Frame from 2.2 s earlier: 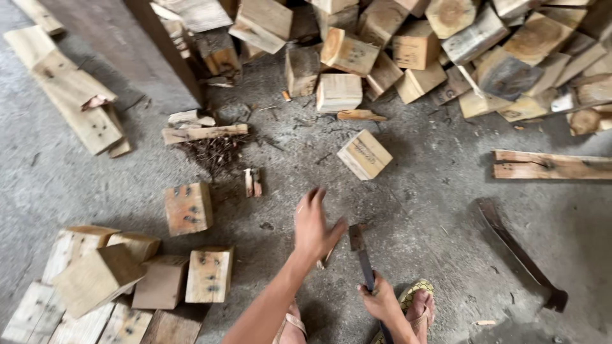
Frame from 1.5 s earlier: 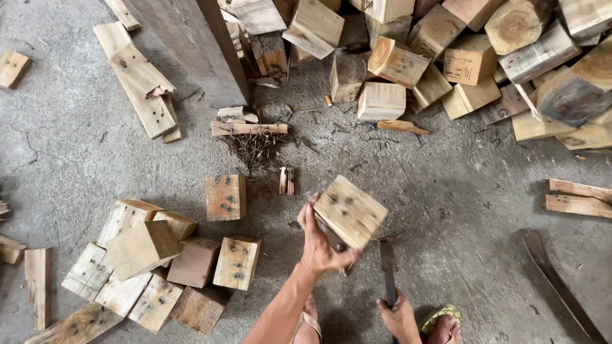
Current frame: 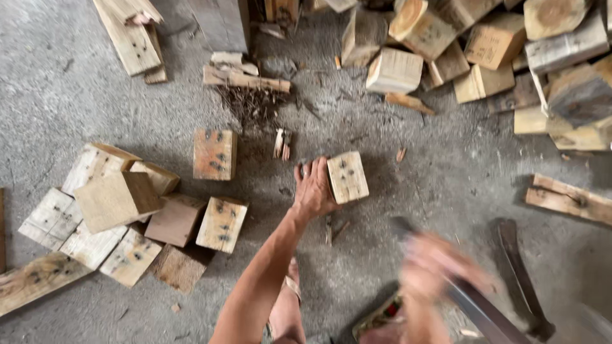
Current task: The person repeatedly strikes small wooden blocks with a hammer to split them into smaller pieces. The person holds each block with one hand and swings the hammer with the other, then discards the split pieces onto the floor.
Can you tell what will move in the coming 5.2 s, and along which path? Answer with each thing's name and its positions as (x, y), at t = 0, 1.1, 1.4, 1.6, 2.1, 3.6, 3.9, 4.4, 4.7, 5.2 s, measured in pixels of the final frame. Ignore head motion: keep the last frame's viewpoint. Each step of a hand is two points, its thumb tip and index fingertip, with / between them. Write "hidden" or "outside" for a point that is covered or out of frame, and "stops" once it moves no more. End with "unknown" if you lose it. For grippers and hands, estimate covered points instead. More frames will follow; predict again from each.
claw hammer: (473, 301) (415, 248) (403, 255) (402, 261) (395, 260) hidden hidden hidden (380, 253) (378, 254)
pale wooden block with dark nail marks: (223, 225) (223, 225) (213, 230) (210, 232) (212, 224) stops
pale stamped wooden block with nails: (347, 178) (310, 189) (267, 178) stops
weathered gray-brown wooden block: (363, 37) (363, 37) (363, 37) (363, 37) (363, 37) (322, 179) (319, 205) stops
wooden block with orange end grain: (422, 28) (422, 28) (422, 28) (422, 28) (422, 28) (422, 28) (422, 28) (396, 102) (386, 127) (341, 176)
left hand: (344, 207)/(323, 154) (311, 219)/(279, 176) (269, 210)/(245, 184) (270, 215)/(242, 187) (270, 213)/(240, 188) (298, 194)/(304, 153) (367, 111)/(362, 61) (368, 121)/(385, 95) (359, 148)/(368, 107) (360, 132)/(367, 95)
right hand: (424, 254)/(425, 250) (412, 276)/(411, 285) (398, 310)/(398, 305) (397, 320)/(397, 311) (391, 323)/(389, 315) unknown

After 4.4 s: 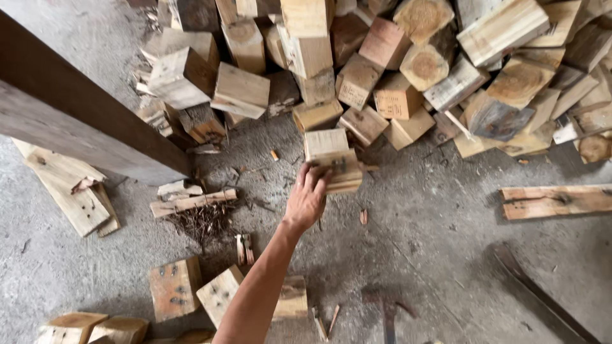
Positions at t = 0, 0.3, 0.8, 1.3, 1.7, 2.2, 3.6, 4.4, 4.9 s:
claw hammer: hidden (393, 318) (391, 319) (411, 264) (397, 254) (400, 274) (407, 303) (401, 312) (396, 318)
wooden block with orange end grain: (338, 171) (338, 195) (258, 297) stops
whitish wooden block with reddish stain: (325, 142) (325, 142) (325, 142) (334, 183) (335, 226) (337, 217) (292, 273) (365, 247) (406, 232)
brown wooden block with splintered remnant: (363, 125) (363, 125) (363, 125) (363, 125) (363, 125) (363, 125) (363, 125) (355, 130) (336, 226)
left hand: (324, 192)/(328, 167) (325, 220)/(319, 180) (314, 210)/(309, 174) (324, 196)/(333, 188) (328, 246)/(333, 225) (326, 242)/(315, 202) (277, 300)/(263, 248) (351, 152)/(324, 110) (320, 258)/(328, 200)

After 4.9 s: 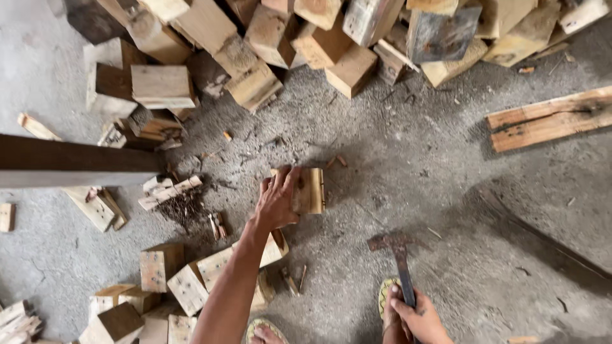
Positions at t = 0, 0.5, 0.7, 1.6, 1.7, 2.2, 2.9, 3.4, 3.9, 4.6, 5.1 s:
claw hammer: (402, 266) (412, 252) (413, 251) (413, 256) (416, 252) (420, 249) (418, 248) (415, 256) (478, 240) (481, 223) (439, 212)
brown wooden block with splintered remnant: (304, 190) (310, 189) (311, 189) (310, 190) (315, 187) (325, 189) (324, 199) (355, 201) (355, 192) (355, 195) (372, 204)
left hand: (299, 221)/(295, 165) (308, 222)/(284, 163) (282, 259)/(265, 201) (335, 211)/(290, 207) (340, 206)/(297, 201) (331, 218)/(315, 202) (331, 223)/(298, 198) (343, 216)/(360, 175) (337, 200)/(354, 165) (338, 203)/(360, 170) (355, 212)/(372, 179)
right hand: (396, 300)/(396, 290) (406, 290)/(406, 285) (406, 291)/(408, 288) (406, 291)/(408, 286) (406, 289)/(407, 285) (410, 287)/(412, 283) (410, 284)/(418, 274) (413, 286)/(414, 284) (425, 244)/(432, 245) (430, 236)/(437, 244) (415, 229)/(426, 232)

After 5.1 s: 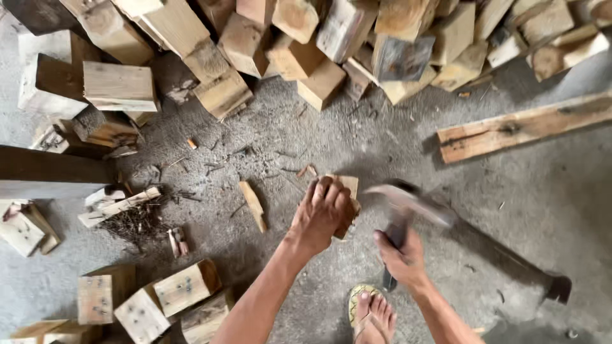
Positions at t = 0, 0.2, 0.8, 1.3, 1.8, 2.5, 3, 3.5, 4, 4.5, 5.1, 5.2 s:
claw hammer: (402, 218) (526, 300) (382, 215) (505, 267) (384, 223) (369, 204) (436, 226) (370, 229) (500, 294) (386, 217) (407, 219) (445, 235)
brown wooden block with splintered remnant: (342, 212) (340, 214) (334, 212) (341, 212) (338, 212) (309, 205) (332, 206) (340, 219) (344, 221) (337, 218) (325, 195) (337, 193)
left hand: (326, 220)/(342, 188) (325, 226)/(343, 192) (317, 225)/(341, 190) (316, 218)/(344, 186) (319, 225)/(337, 186) (310, 213)/(310, 185) (314, 217)/(333, 180) (319, 227)/(342, 193) (317, 230)/(342, 196) (313, 226)/(339, 194) (323, 196)/(347, 182) (324, 201)/(358, 183)
right hand: (381, 235)/(391, 236) (464, 271)/(471, 266) (385, 244)/(384, 234) (438, 251)/(452, 253) (379, 244)/(378, 230) (357, 236)/(361, 230) (398, 236)/(410, 239) (369, 246)/(373, 235) (412, 262)/(418, 258) (391, 246)/(392, 239) (383, 245)/(392, 245) (398, 246)/(409, 247)

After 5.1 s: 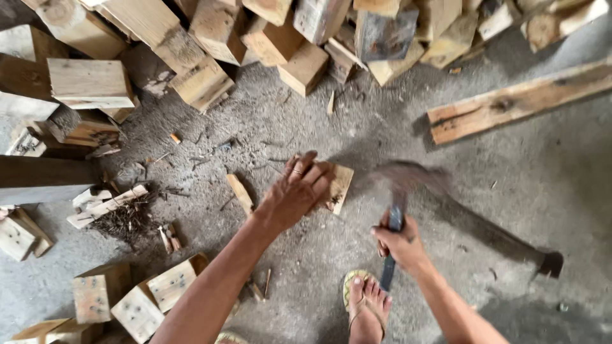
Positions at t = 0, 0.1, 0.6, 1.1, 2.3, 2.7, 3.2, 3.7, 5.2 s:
claw hammer: (399, 203) (435, 217) (385, 214) (385, 216) (415, 229) (385, 210) (427, 224) (388, 224) (438, 269)
brown wooden block with splintered remnant: (315, 183) (326, 181) (342, 182) (341, 181) (350, 178) (353, 174) (353, 178) (355, 177) (369, 176)
left hand: (313, 185)/(336, 169) (314, 189)/(348, 170) (319, 190)/(365, 176) (321, 183)/(371, 169) (323, 175)/(372, 159) (334, 177)/(370, 158) (325, 185)/(373, 159) (327, 180)/(371, 155) (341, 189)/(379, 158)
right hand: (375, 230)/(384, 229) (389, 231)/(400, 231) (381, 227)/(387, 229) (390, 230)/(393, 229) (394, 232)/(397, 227) (382, 220)/(385, 216) (402, 247)/(406, 251) (379, 235)/(383, 236) (409, 243)/(420, 243)

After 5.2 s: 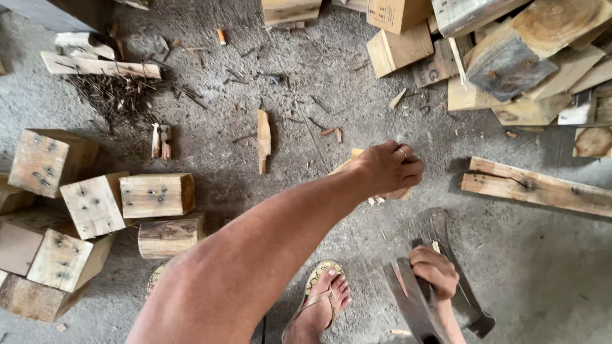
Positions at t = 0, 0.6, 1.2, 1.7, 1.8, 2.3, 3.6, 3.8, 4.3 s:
claw hammer: (419, 301) (415, 305) (386, 230) (365, 242) (375, 244) (380, 229) (381, 248) (426, 253) (400, 243)
brown wooden block with splintered remnant: (392, 186) (390, 189) (388, 190) (376, 184) (371, 183) (368, 172) (368, 176) (363, 180) (360, 174)
left hand: (359, 184)/(411, 176) (360, 179)/(410, 181) (357, 180)/(406, 181) (347, 193)/(391, 170) (346, 191)/(388, 163) (342, 182)/(379, 146) (340, 189)/(380, 152) (336, 187)/(376, 150) (338, 178)/(374, 145)
right hand: (402, 266)/(413, 271) (401, 260)/(409, 276) (384, 241)/(391, 237) (347, 258)/(354, 255) (352, 259)/(358, 259) (370, 244)/(371, 245) (366, 260)/(367, 262) (379, 249)/(382, 259) (369, 231)/(370, 238)

